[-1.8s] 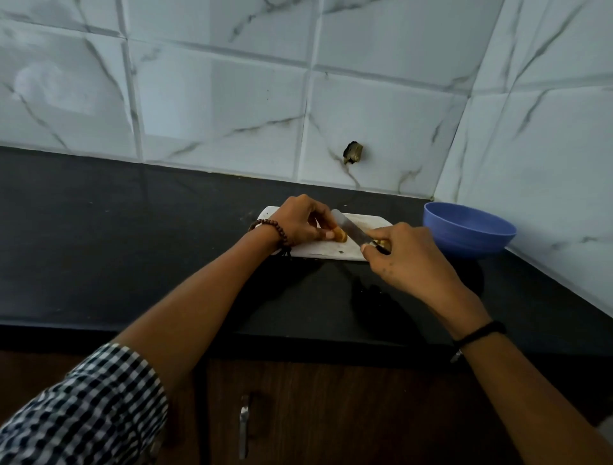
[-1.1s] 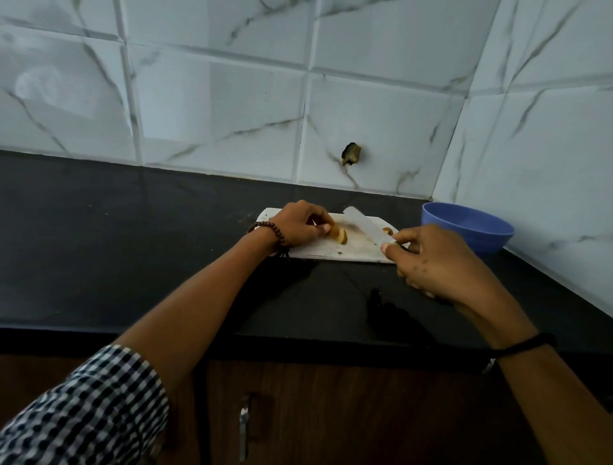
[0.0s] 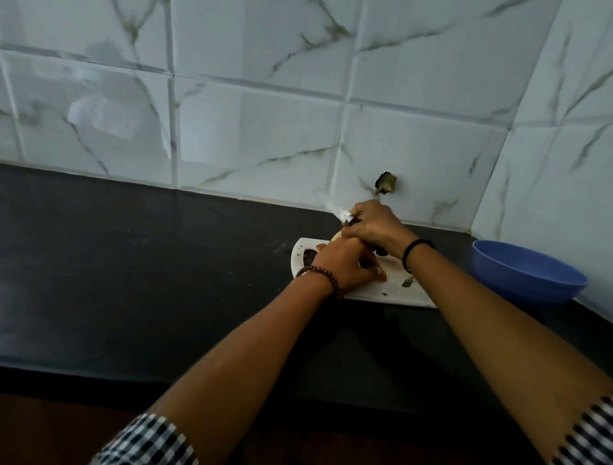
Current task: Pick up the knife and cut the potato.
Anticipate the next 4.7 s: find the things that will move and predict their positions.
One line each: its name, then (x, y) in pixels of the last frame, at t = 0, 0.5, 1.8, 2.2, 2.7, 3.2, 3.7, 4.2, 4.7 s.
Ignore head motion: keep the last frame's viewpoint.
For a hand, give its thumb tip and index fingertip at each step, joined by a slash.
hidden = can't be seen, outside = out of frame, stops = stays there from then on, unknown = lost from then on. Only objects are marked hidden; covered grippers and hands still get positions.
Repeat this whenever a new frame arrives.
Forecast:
black-handled kitchen knife: (351, 220) (366, 231) (413, 286) (390, 275) (438, 310) (449, 310) (427, 273) (399, 259) (410, 266)
right hand: (344, 235)/(347, 228) (364, 245)/(367, 242) (407, 286)/(399, 268) (391, 288)/(392, 277) (430, 315)/(418, 287) (440, 311)/(422, 289) (409, 284)/(420, 280) (383, 275)/(392, 263) (408, 264)/(404, 272)

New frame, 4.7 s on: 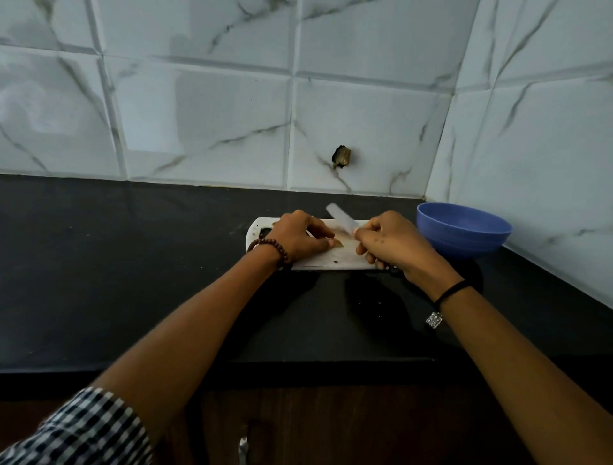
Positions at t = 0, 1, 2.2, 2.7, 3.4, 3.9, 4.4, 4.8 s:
black-handled kitchen knife: (358, 233) (349, 240) (390, 250) (386, 260) (353, 226) (360, 215) (360, 215) (356, 224)
small brown potato piece: hidden hidden hidden hidden hidden hidden (324, 226) (330, 240)
left hand: (335, 241)/(334, 234) (336, 241)/(331, 237) (323, 243)/(342, 236) (292, 218)/(305, 209) (304, 218)/(315, 208) (326, 211)/(313, 216) (325, 227)/(323, 223) (328, 238)/(331, 237)
right hand: (356, 231)/(354, 239) (344, 240)/(351, 243) (384, 250)/(377, 237) (381, 261)/(377, 240) (349, 227)/(347, 228) (353, 216)/(356, 221) (354, 214)/(358, 218) (352, 219)/(353, 223)

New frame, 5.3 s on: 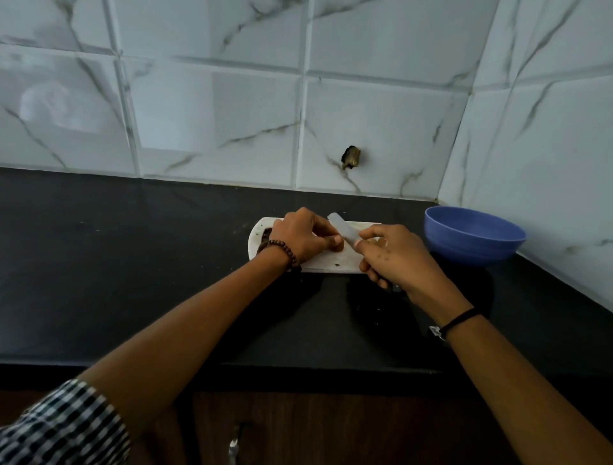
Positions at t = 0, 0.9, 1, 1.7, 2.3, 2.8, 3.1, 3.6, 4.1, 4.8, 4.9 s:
black-handled kitchen knife: (359, 244) (359, 254) (358, 254) (350, 261) (374, 259) (368, 231) (358, 227) (354, 231) (355, 232) (357, 229) (353, 234)
right hand: (354, 239)/(351, 234) (357, 246)/(351, 265) (358, 248)/(351, 262) (348, 258)/(354, 271) (368, 256)/(370, 238) (358, 238)/(364, 241) (349, 237)/(352, 231) (347, 244)/(347, 233) (340, 243)/(347, 233) (352, 224)/(351, 228) (350, 230)/(347, 231)

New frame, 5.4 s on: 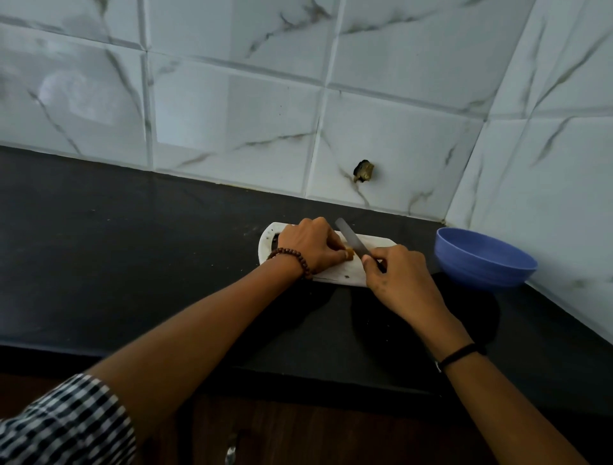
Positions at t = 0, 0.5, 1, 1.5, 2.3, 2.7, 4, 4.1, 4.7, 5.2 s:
black-handled kitchen knife: (367, 256) (364, 256) (359, 259) (378, 278) (367, 262) (363, 261) (382, 288) (394, 290) (376, 281) (390, 267)
left hand: (352, 252)/(342, 249) (348, 250)/(338, 248) (348, 250)/(335, 245) (348, 250)/(340, 249) (346, 252)/(340, 248) (344, 250)/(336, 245) (347, 251)/(335, 250) (344, 250)/(336, 249) (302, 223)/(304, 226) (284, 220)/(287, 218)
right hand: (363, 252)/(361, 249) (361, 254)/(360, 257) (356, 262)/(362, 264) (374, 278)/(379, 282) (362, 261)/(365, 264) (359, 261)/(363, 265) (380, 288)/(386, 292) (390, 288)/(390, 289) (371, 279)/(367, 273) (388, 269)/(388, 269)

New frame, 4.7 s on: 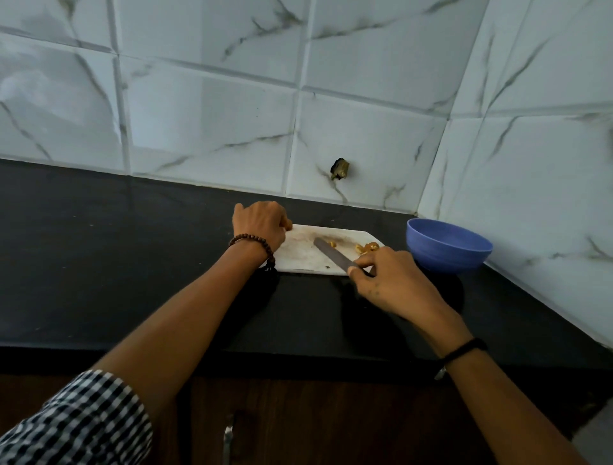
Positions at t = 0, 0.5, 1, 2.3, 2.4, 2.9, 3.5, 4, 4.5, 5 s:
black-handled kitchen knife: (353, 268) (366, 256) (354, 240) (345, 256) (344, 255) (343, 255) (334, 248) (337, 252) (360, 274) (375, 265)
small brown potato piece: hidden (286, 226) (287, 225) (324, 251) (323, 250) (324, 250) stops
left hand: (283, 220)/(286, 223) (266, 218)/(269, 216) (285, 225)/(274, 229) (324, 249)/(321, 246) (324, 247)/(321, 246) (322, 248)/(319, 246) (321, 247)/(317, 245) (328, 248)/(320, 244) (328, 250)/(320, 246) (323, 249)/(332, 243)
right hand: (349, 267)/(345, 263) (364, 258)/(364, 258) (350, 239)/(350, 247) (343, 254)/(341, 260) (342, 253)/(341, 260) (338, 251)/(338, 259) (332, 248)/(341, 255) (336, 259)/(342, 261) (354, 278)/(361, 276) (366, 268)/(373, 273)

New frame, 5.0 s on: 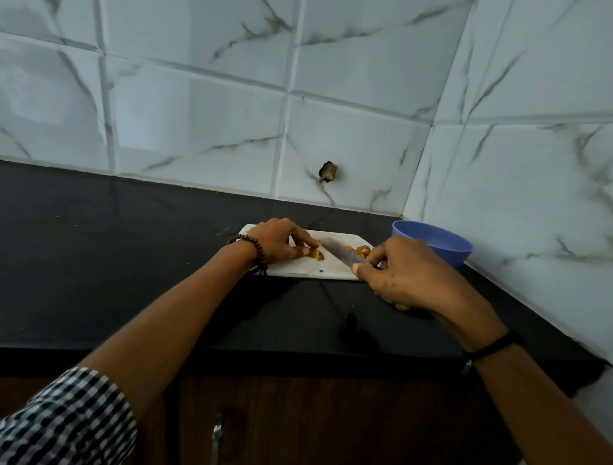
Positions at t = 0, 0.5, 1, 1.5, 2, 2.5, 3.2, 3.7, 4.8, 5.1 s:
black-handled kitchen knife: (361, 265) (331, 237) (311, 225) (355, 262) (351, 266) (367, 287) (355, 270) (346, 272) (369, 270) (368, 283)
small brown potato piece: (315, 253) (307, 250) (313, 254) (326, 255) (328, 256) (329, 256) (329, 255) (327, 256) (341, 264) hidden
left hand: (311, 250)/(320, 244) (309, 254)/(307, 248) (314, 257)/(313, 250) (330, 255)/(325, 252) (331, 253)/(326, 251) (330, 254)/(325, 252) (329, 254)/(323, 250) (329, 253)/(322, 249) (329, 249)/(326, 243) (294, 225)/(298, 223)
right hand: (352, 267)/(359, 273) (314, 256)/(328, 244) (310, 237)/(314, 234) (347, 262)/(347, 261) (344, 267)/(346, 261) (363, 292)/(366, 287) (347, 269)/(346, 265) (342, 287)/(349, 270) (366, 269)/(359, 264) (362, 284)/(356, 269)

